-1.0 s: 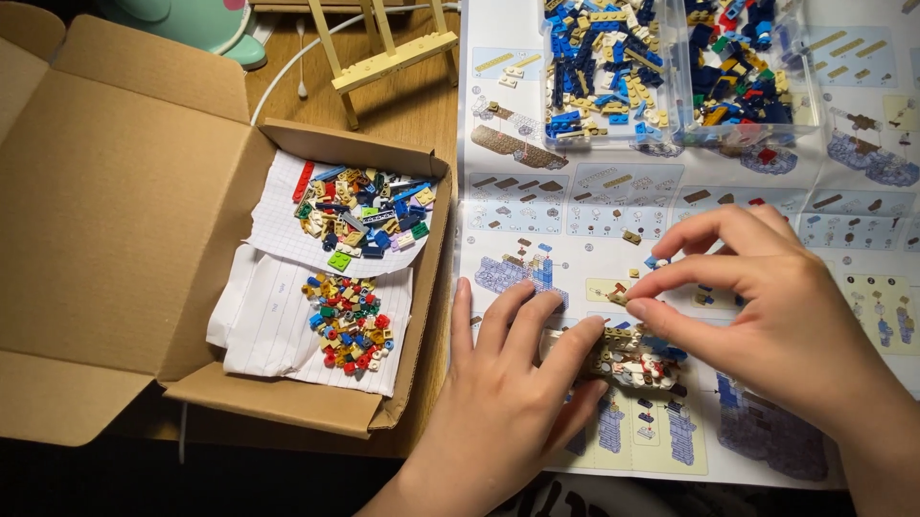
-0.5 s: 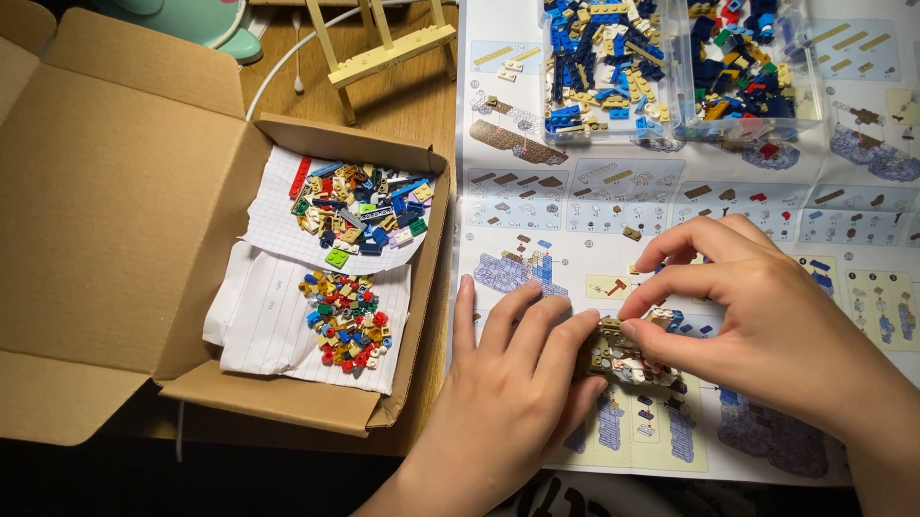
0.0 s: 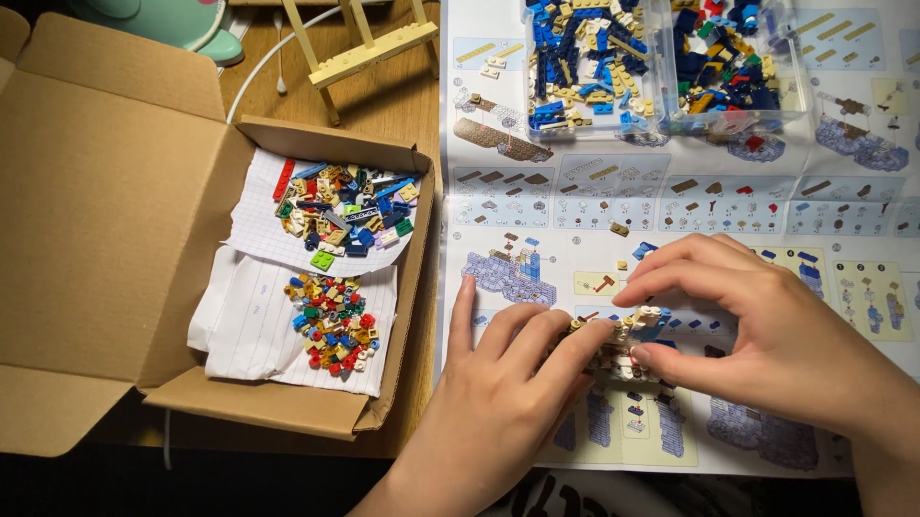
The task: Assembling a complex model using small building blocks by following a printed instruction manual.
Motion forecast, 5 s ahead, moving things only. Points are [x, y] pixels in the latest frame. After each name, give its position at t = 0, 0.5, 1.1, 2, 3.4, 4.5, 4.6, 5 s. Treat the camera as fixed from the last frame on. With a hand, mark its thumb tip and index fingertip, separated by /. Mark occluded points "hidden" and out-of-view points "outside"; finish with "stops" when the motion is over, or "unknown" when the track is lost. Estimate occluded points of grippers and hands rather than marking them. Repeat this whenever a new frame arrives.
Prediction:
partly built block model: [611, 346] [617, 351] [618, 364] [618, 385] [618, 369] [620, 309] [619, 310] [622, 321]
left hand: [582, 367]/[602, 324] [584, 371]/[608, 316] [587, 367]/[590, 337] [603, 370]/[607, 357] [609, 407]/[609, 319] [611, 348]/[610, 268] [609, 352]/[610, 267] [607, 353]/[649, 304]
right hand: [638, 352]/[618, 309] [621, 334]/[613, 329] [624, 348]/[617, 343] [637, 374]/[645, 369] [638, 357]/[625, 347] [641, 343]/[631, 322] [640, 347]/[630, 325] [645, 358]/[633, 338]

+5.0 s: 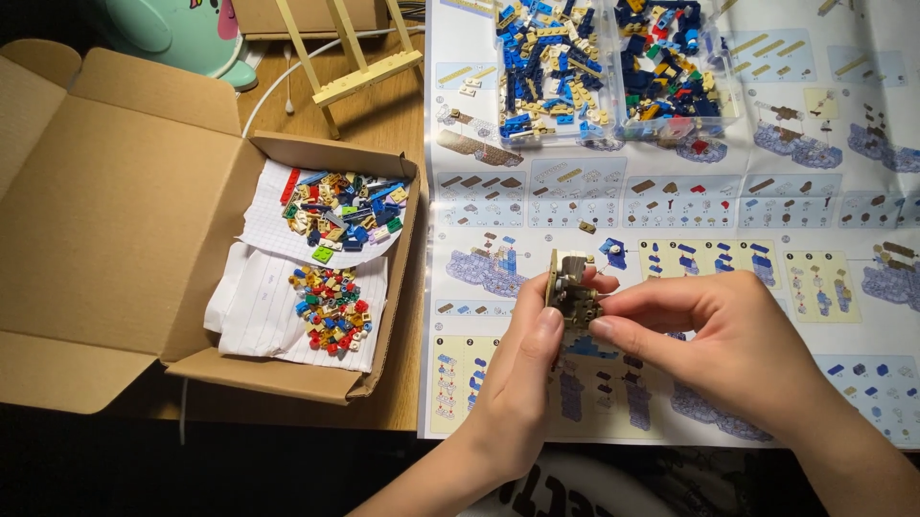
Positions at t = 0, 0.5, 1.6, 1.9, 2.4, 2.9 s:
partly built block model: [575, 297] [577, 301] [568, 301] [565, 313] [560, 289] [570, 273]
left hand: [550, 313]/[595, 279] [550, 314]/[595, 291] [541, 333]/[526, 268] [538, 356]/[530, 280] [509, 323]/[527, 268] [529, 287]/[539, 243]
right hand: [601, 333]/[592, 317] [603, 337]/[597, 316] [607, 310]/[595, 272] [610, 308]/[583, 268] [578, 341]/[575, 239] [587, 305]/[561, 241]

